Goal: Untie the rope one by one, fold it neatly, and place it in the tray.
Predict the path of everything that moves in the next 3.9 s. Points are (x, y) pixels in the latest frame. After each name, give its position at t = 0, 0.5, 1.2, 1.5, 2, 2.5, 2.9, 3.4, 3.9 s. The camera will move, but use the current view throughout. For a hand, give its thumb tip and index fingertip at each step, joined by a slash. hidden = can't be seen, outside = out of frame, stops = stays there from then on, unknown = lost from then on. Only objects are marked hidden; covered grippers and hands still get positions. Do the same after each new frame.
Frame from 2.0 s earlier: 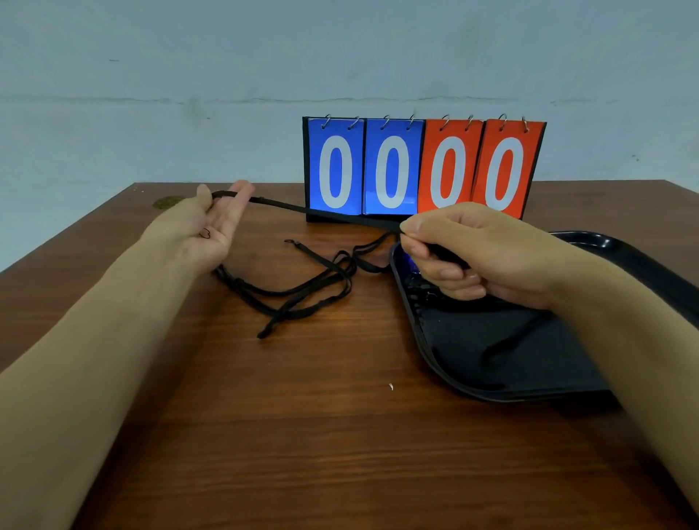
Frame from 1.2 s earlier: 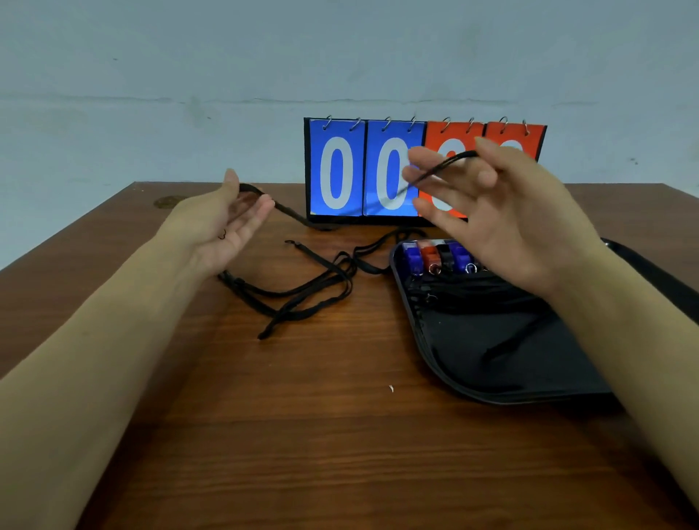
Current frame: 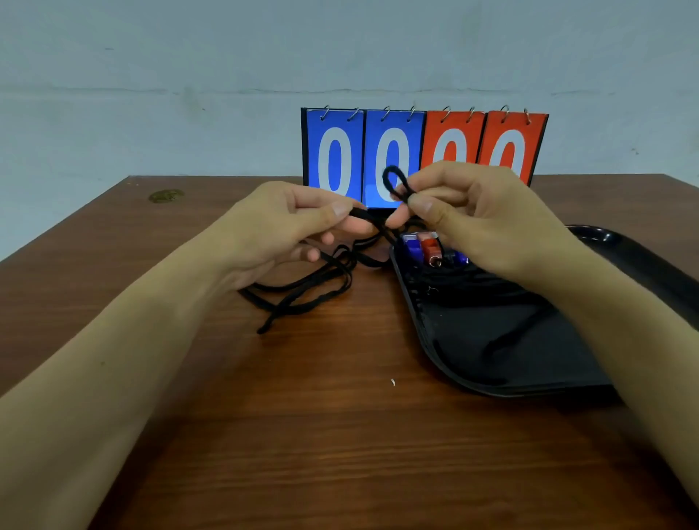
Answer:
black lanyard rope: (426, 262) (435, 220) (402, 228) (423, 232) (483, 264) (524, 284) (537, 299) (512, 285) (536, 311)
left hand: (344, 207)/(355, 209) (364, 190)/(398, 218) (348, 222)/(357, 231) (372, 234)/(380, 242) (433, 270)/(440, 265) (497, 296)/(493, 307) (514, 329)/(512, 333) (469, 295)/(461, 296) (498, 323)/(498, 320)
right hand: (420, 204)/(402, 192) (397, 219)/(378, 200) (439, 225)/(428, 218) (460, 219)/(461, 239) (529, 250)/(541, 262) (574, 265)/(587, 269) (579, 268)/(594, 271) (571, 266)/(588, 271) (606, 292)/(612, 293)

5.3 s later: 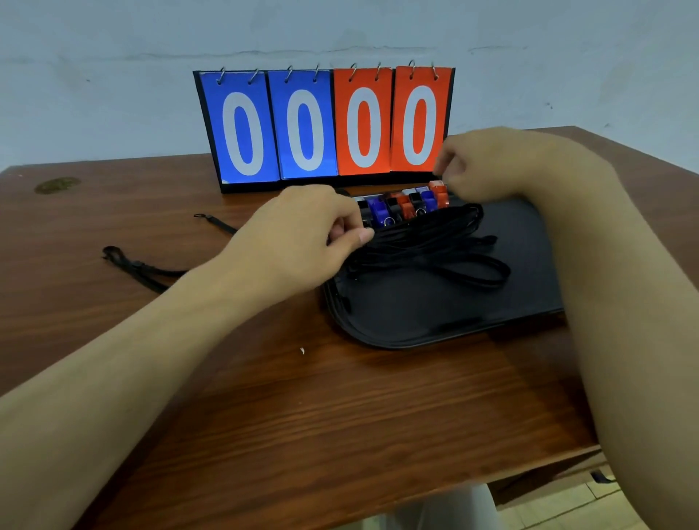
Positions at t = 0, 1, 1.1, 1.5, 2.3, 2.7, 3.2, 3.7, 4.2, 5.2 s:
black lanyard rope: (140, 273) (140, 273) (239, 257) (207, 200) (215, 149) (240, 136) (302, 258) (294, 263) (308, 264) (259, 138)
left hand: (371, 228)/(358, 238) (269, 271)/(237, 257) (265, 265)/(244, 266) (225, 163)/(233, 182) (184, 144)/(174, 164) (161, 153)/(172, 172) (219, 178)/(230, 188) (278, 200)/(293, 189) (210, 143)/(234, 165) (77, 161)/(101, 169)
right hand: (452, 178)/(435, 171) (319, 206)/(322, 213) (314, 209)/(317, 216) (305, 193)/(287, 169) (309, 142)/(298, 187) (359, 74)/(358, 121) (342, 102)/(344, 138) (285, 146)/(276, 233) (279, 193)/(252, 201) (347, 111)/(351, 151)

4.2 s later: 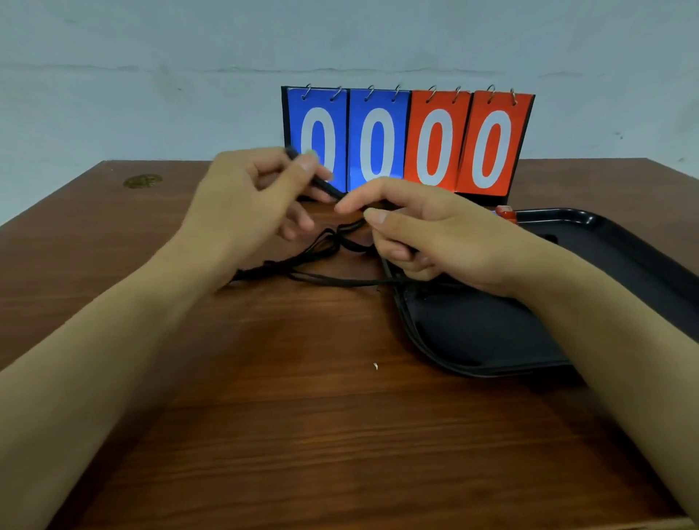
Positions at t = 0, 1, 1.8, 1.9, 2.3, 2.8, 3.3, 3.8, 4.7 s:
black lanyard rope: (388, 281) (346, 155) (387, 261) (406, 269) (411, 231) (414, 221) (405, 180) (466, 242) (469, 250)
left hand: (309, 158)/(326, 179) (177, 163)/(195, 172) (289, 176)/(294, 178) (320, 194)/(325, 195) (350, 225)/(356, 222) (348, 216)/(357, 215) (321, 188)/(329, 191) (402, 247)/(408, 241) (405, 259)/(407, 246)
right hand: (371, 210)/(343, 215) (445, 136)/(447, 175) (463, 112)/(489, 150) (437, 139)/(436, 162) (385, 212)/(370, 206) (374, 217)/(360, 207) (463, 154)/(456, 157) (524, 228)/(525, 235) (524, 231)/(537, 228)

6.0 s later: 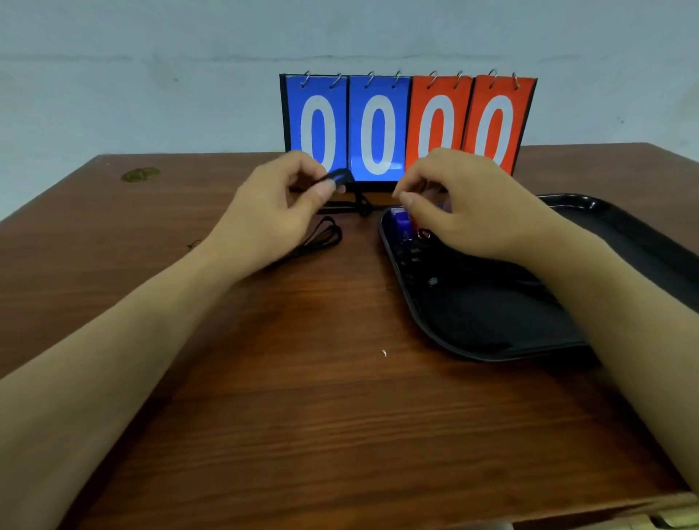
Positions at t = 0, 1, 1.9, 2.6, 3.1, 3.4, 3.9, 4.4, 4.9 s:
black lanyard rope: (347, 186) (381, 132) (411, 119) (389, 114) (407, 236) (415, 243) (420, 207) (387, 176) (457, 201)
left hand: (329, 185)/(325, 190) (305, 149)/(306, 187) (281, 179)/(293, 183) (225, 151)/(227, 155) (308, 155)/(312, 156) (348, 171)/(354, 173) (351, 176)/(354, 179) (311, 163)/(313, 169) (388, 209)/(385, 224)
right hand: (406, 198)/(400, 197) (465, 103)/(451, 128) (542, 90)/(514, 76) (537, 78)/(532, 65) (473, 94)/(447, 113) (398, 156)/(386, 168) (378, 188)/(367, 196) (450, 171)/(439, 174) (530, 180)/(527, 187)

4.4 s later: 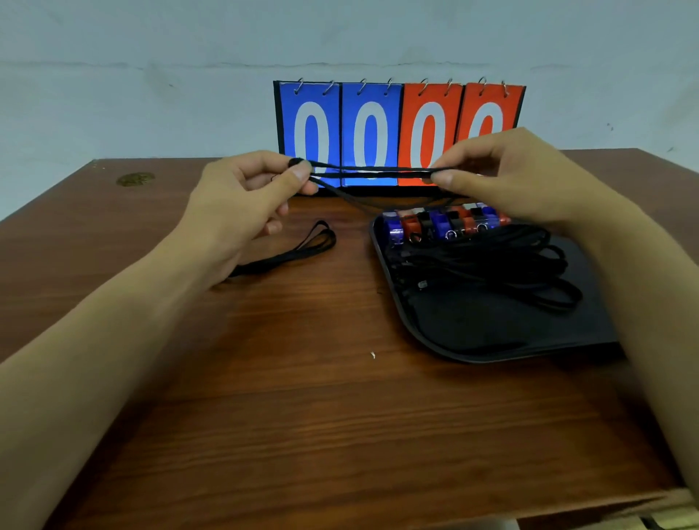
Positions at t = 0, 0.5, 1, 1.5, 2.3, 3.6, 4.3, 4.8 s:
black lanyard rope: (377, 180) (445, 205) (464, 240) (470, 243) (469, 248) hidden hidden hidden
black lanyard rope: (280, 258) (280, 258) (280, 258) (280, 258) (280, 258) (373, 245) (379, 227) (402, 190)
left hand: (302, 168)/(305, 174) (377, 213)/(375, 228) (408, 250)/(403, 256) (407, 253)/(402, 258) (307, 247)/(295, 229) (343, 222)/(354, 215) (331, 222)/(333, 220) (306, 197)/(312, 208)
right hand: (438, 176)/(428, 179) (516, 185)/(514, 192) (528, 220)/(532, 225) (537, 225)/(537, 227) (430, 200)/(436, 208) (378, 236)/(361, 241) (380, 228)/(382, 231) (399, 180)/(392, 192)

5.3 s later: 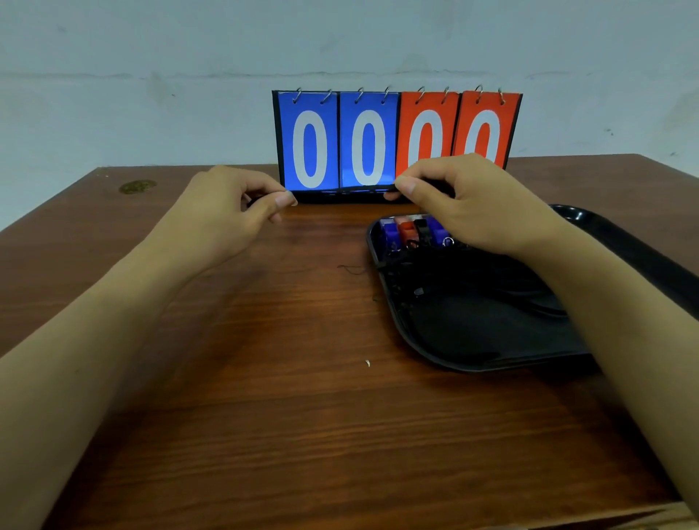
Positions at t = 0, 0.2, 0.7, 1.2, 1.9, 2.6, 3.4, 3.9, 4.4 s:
black lanyard rope: (404, 188) (406, 182) (408, 174) (421, 166) (391, 190) (424, 119) (424, 179) (427, 171) (444, 240)
left hand: (289, 193)/(293, 209) (286, 191)/(285, 210) (257, 180)/(264, 188) (276, 204)/(266, 189) (349, 198)/(351, 234) (313, 219)/(317, 245) (394, 234)/(419, 249) (378, 249)/(398, 267) (373, 261)/(387, 250)
right hand: (403, 180)/(390, 198) (406, 171)/(398, 198) (415, 158)/(400, 187) (423, 157)/(391, 160) (391, 179)/(385, 184) (449, 112)/(441, 140) (441, 110)/(423, 129) (471, 96)/(455, 129) (507, 232)/(510, 242)

